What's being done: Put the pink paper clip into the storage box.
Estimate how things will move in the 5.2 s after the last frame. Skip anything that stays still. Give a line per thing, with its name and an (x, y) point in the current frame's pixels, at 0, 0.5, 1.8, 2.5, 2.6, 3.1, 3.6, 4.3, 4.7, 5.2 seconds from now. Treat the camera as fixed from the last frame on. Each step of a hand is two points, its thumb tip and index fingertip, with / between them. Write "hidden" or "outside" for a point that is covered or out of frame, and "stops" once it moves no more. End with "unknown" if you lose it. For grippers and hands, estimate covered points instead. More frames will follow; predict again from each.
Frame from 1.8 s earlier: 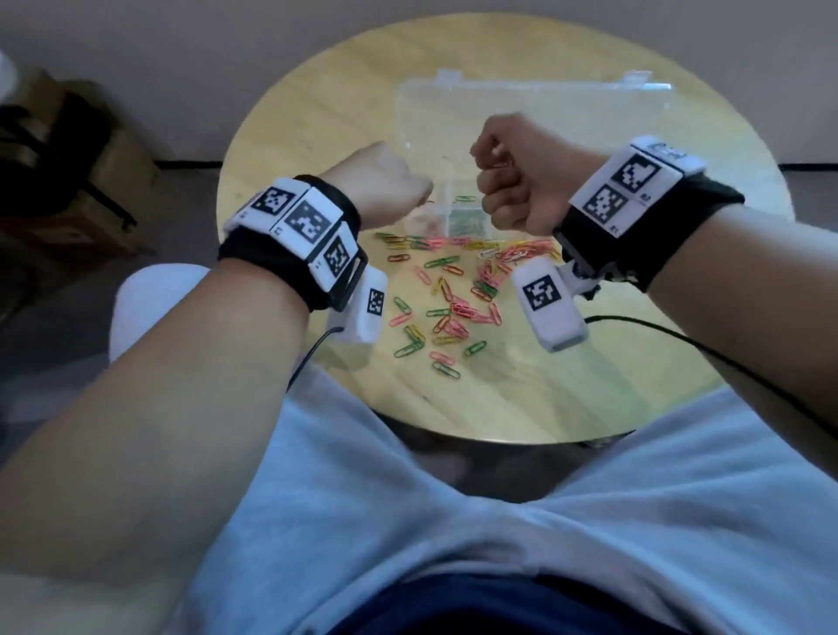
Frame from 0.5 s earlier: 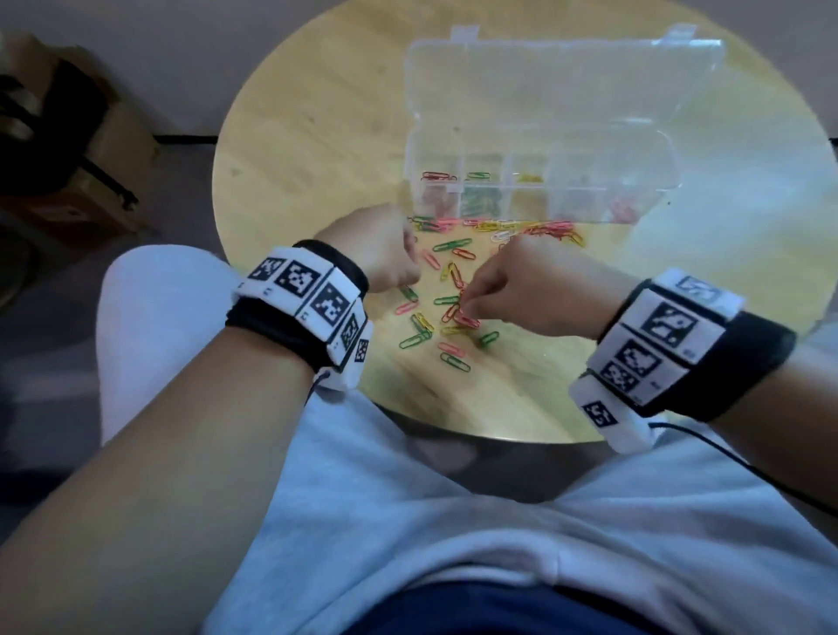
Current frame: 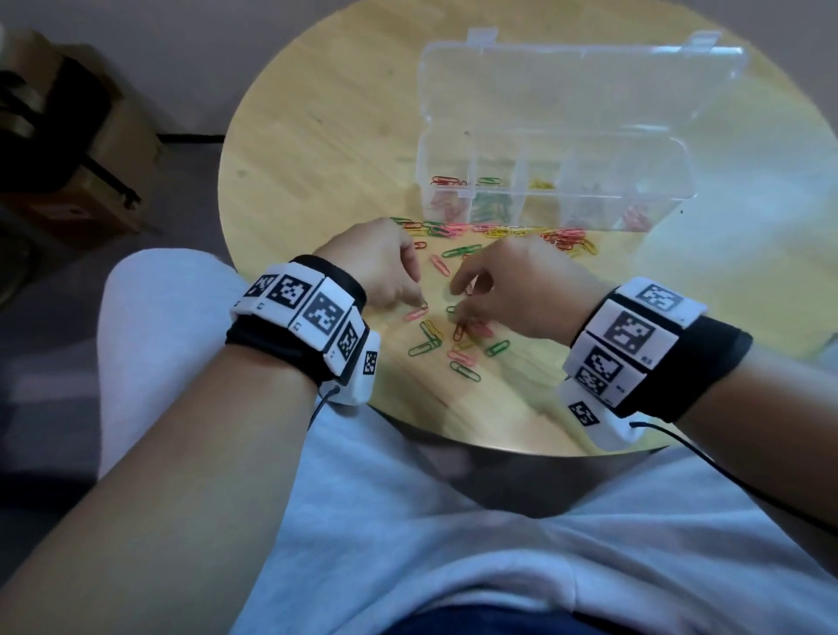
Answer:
pink paper clip: (461, 357) (461, 357) (482, 346) hidden hidden hidden hidden hidden hidden hidden
left hand: (428, 302)/(417, 284) (424, 311)/(427, 296) (437, 279)/(435, 275) (441, 242)/(442, 274) (442, 246)/(454, 277) (440, 251)/(445, 275) (421, 256)/(452, 270) (579, 173)/(627, 196) (674, 124)/(709, 134) (633, 155)/(657, 158)
right hand: (453, 310)/(450, 294) (467, 343)/(461, 334) (486, 348)/(490, 344) (529, 306)/(566, 313) (548, 293)/(574, 301) (477, 292)/(477, 291) (539, 259)/(547, 269) (715, 80)/(717, 109) (782, 78)/(759, 90) (650, 229)/(637, 228)

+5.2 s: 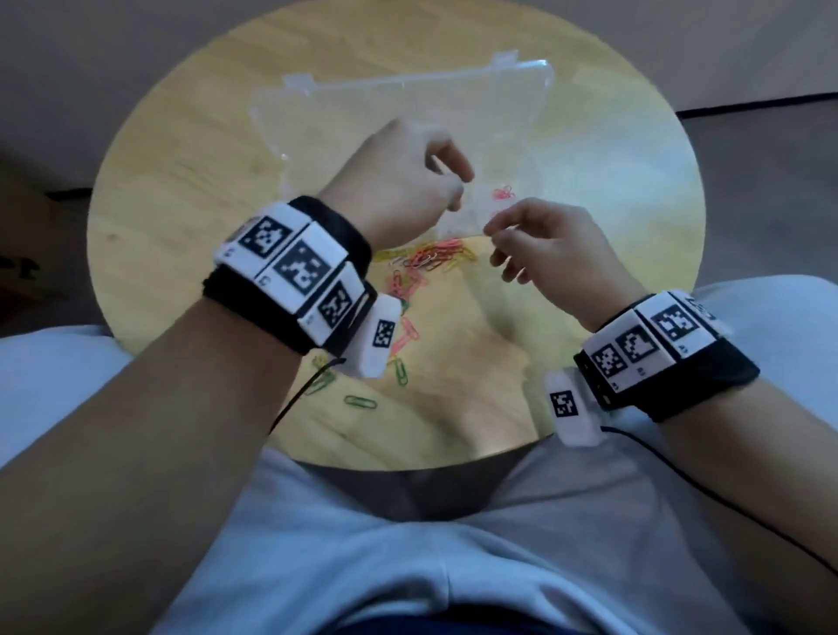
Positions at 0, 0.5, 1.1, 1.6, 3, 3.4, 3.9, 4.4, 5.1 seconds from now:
left hand: (453, 177)/(478, 176) (376, 330)/(387, 323) (374, 336)/(394, 329) (349, 315)/(358, 335) (378, 351)/(367, 349) (355, 298)/(341, 324) (349, 284)/(340, 310) (362, 288)/(344, 322) (436, 234)/(419, 268)
right hand: (500, 235)/(488, 236) (417, 325)/(394, 316) (414, 363)/(410, 340) (424, 356)/(450, 337) (393, 345)/(396, 345) (403, 370)/(419, 361) (414, 351)/(430, 346) (412, 341)/(439, 358) (523, 182)/(507, 181)

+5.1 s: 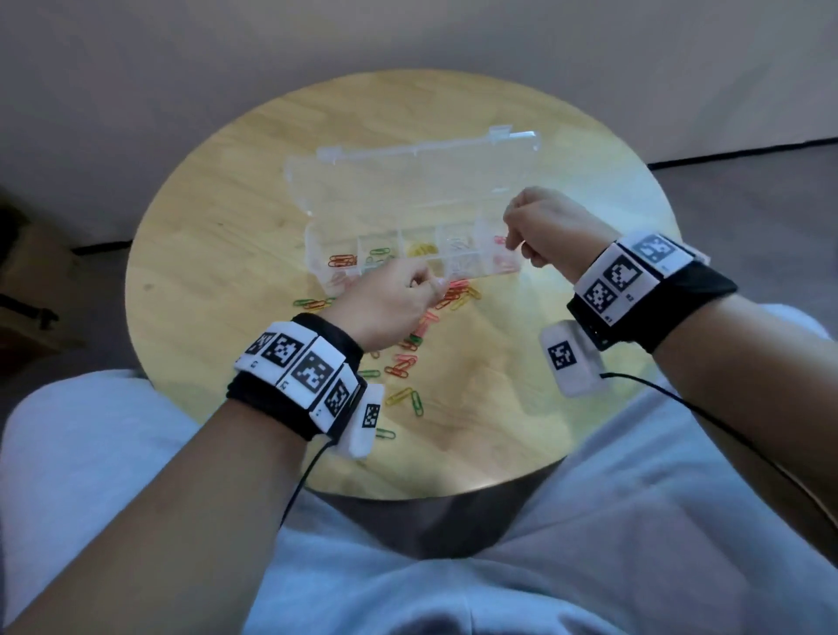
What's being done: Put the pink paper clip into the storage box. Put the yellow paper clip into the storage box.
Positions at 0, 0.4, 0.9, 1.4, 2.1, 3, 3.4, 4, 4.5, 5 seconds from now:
yellow paper clip: hidden hidden hidden hidden hidden hidden (420, 322) (426, 330) (432, 337) (432, 337)
left hand: (448, 275)/(433, 305) (502, 214)/(489, 229) (527, 223)/(515, 217) (488, 219)/(497, 219) (344, 379)/(339, 366) (356, 379)/(369, 362) (365, 379)/(370, 368) (335, 330)/(362, 336) (368, 340)/(362, 329) (371, 324)/(358, 334)
right hand: (520, 228)/(506, 228) (511, 177)/(508, 163) (578, 203)/(580, 186) (511, 265)/(498, 263) (395, 400)/(386, 385) (430, 333)/(420, 319) (427, 322)/(416, 314) (433, 336)/(428, 339) (454, 304)/(430, 305) (433, 327)/(431, 325)

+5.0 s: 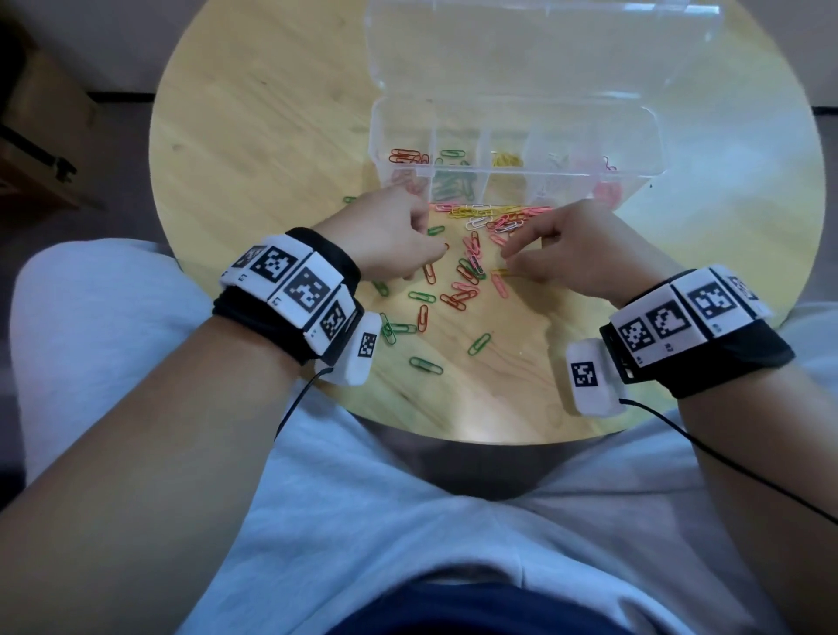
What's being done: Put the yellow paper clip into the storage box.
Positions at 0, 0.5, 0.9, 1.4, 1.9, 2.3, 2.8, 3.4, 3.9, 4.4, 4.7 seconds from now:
yellow paper clip: (501, 272) (498, 278) (519, 266) (550, 249) hidden hidden hidden hidden hidden hidden hidden
red paper clip: (463, 296) (463, 296) (463, 296) (463, 296) (463, 296) (463, 296) (463, 296) (463, 296) (477, 315) hidden hidden
left hand: (437, 243)/(421, 253) (432, 231)/(432, 247) (445, 233)/(446, 265) (442, 262)/(448, 288) (526, 145)/(510, 172) (531, 81)/(530, 108) (517, 176)/(531, 193) (438, 324)/(430, 308) (444, 318)/(452, 309) (412, 228)/(417, 257) (414, 275)/(439, 268)
right hand: (506, 261)/(505, 258) (494, 287)/(511, 282) (490, 292)/(517, 294) (530, 241)/(545, 240) (533, 76)/(540, 83) (596, 1)/(584, 38) (541, 219)/(532, 226) (468, 317)/(455, 290) (484, 315)/(483, 315) (530, 259)/(526, 247) (485, 250)/(486, 277)

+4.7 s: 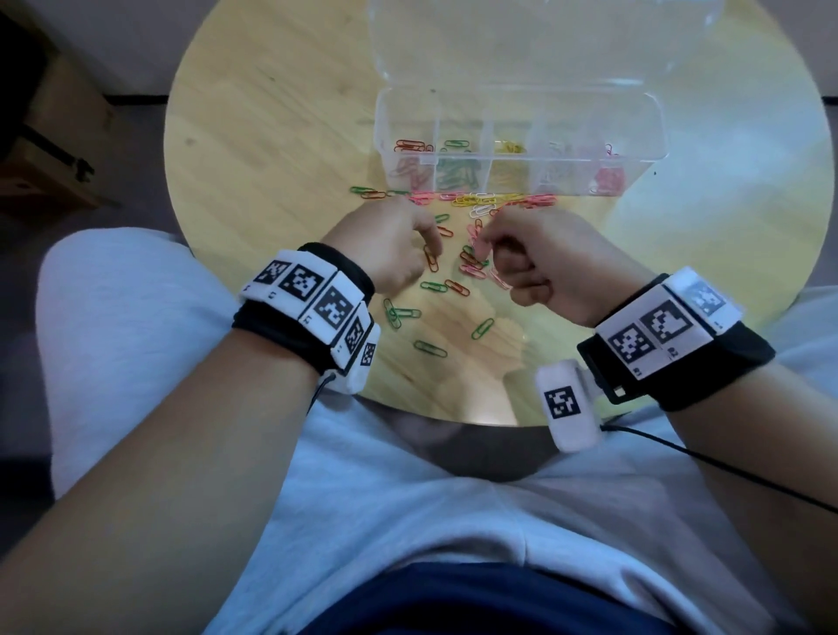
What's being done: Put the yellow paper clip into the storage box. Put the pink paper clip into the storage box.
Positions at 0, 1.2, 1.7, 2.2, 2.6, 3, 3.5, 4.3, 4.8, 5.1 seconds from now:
right hand: (485, 233)/(486, 258) (451, 319)/(476, 294) (472, 270)/(488, 293) (482, 209)/(491, 182) (389, 21)/(399, 53) (500, 17)/(486, 49) (524, 152)/(529, 159) (510, 264)/(511, 257) (547, 270)/(543, 267) (583, 229)/(566, 237)

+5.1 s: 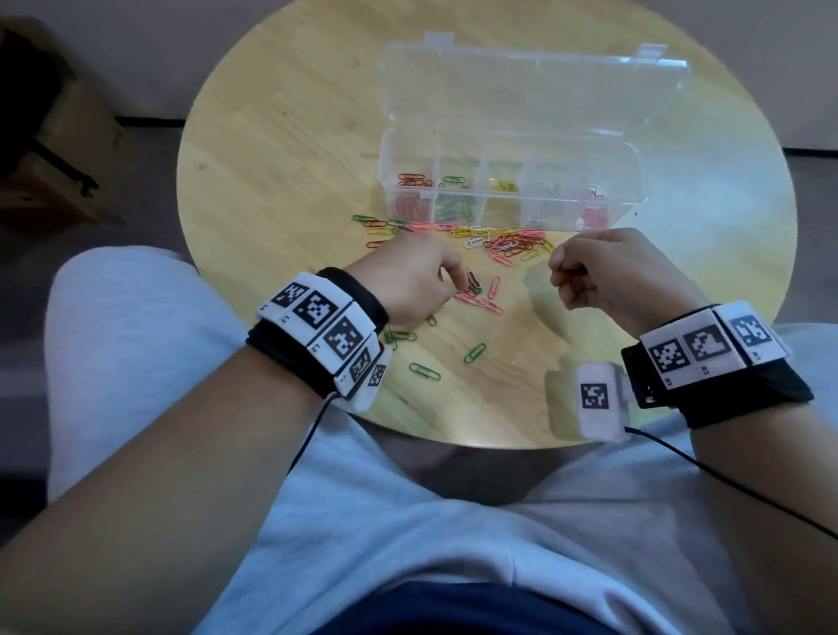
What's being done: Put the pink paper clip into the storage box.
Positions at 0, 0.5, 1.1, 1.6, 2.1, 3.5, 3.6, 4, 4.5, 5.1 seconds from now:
red paper clip: hidden hidden hidden (525, 293) (520, 274) hidden hidden hidden hidden hidden
left hand: (442, 284)/(469, 288) (420, 267)/(443, 281) (430, 288)/(430, 299) (437, 302)/(428, 296) (434, 246)/(413, 269) (380, 214)/(424, 210) (399, 192)/(430, 175) (429, 173)/(448, 157) (433, 228)/(455, 219) (464, 313)/(477, 301)
right hand: (570, 263)/(555, 270) (569, 252)/(556, 256) (540, 257)/(511, 250) (529, 296)/(523, 283) (523, 281)/(533, 298) (441, 123)/(439, 115) (479, 158)/(471, 141) (530, 235)/(512, 230) (520, 263)/(510, 262) (494, 316)/(496, 300)

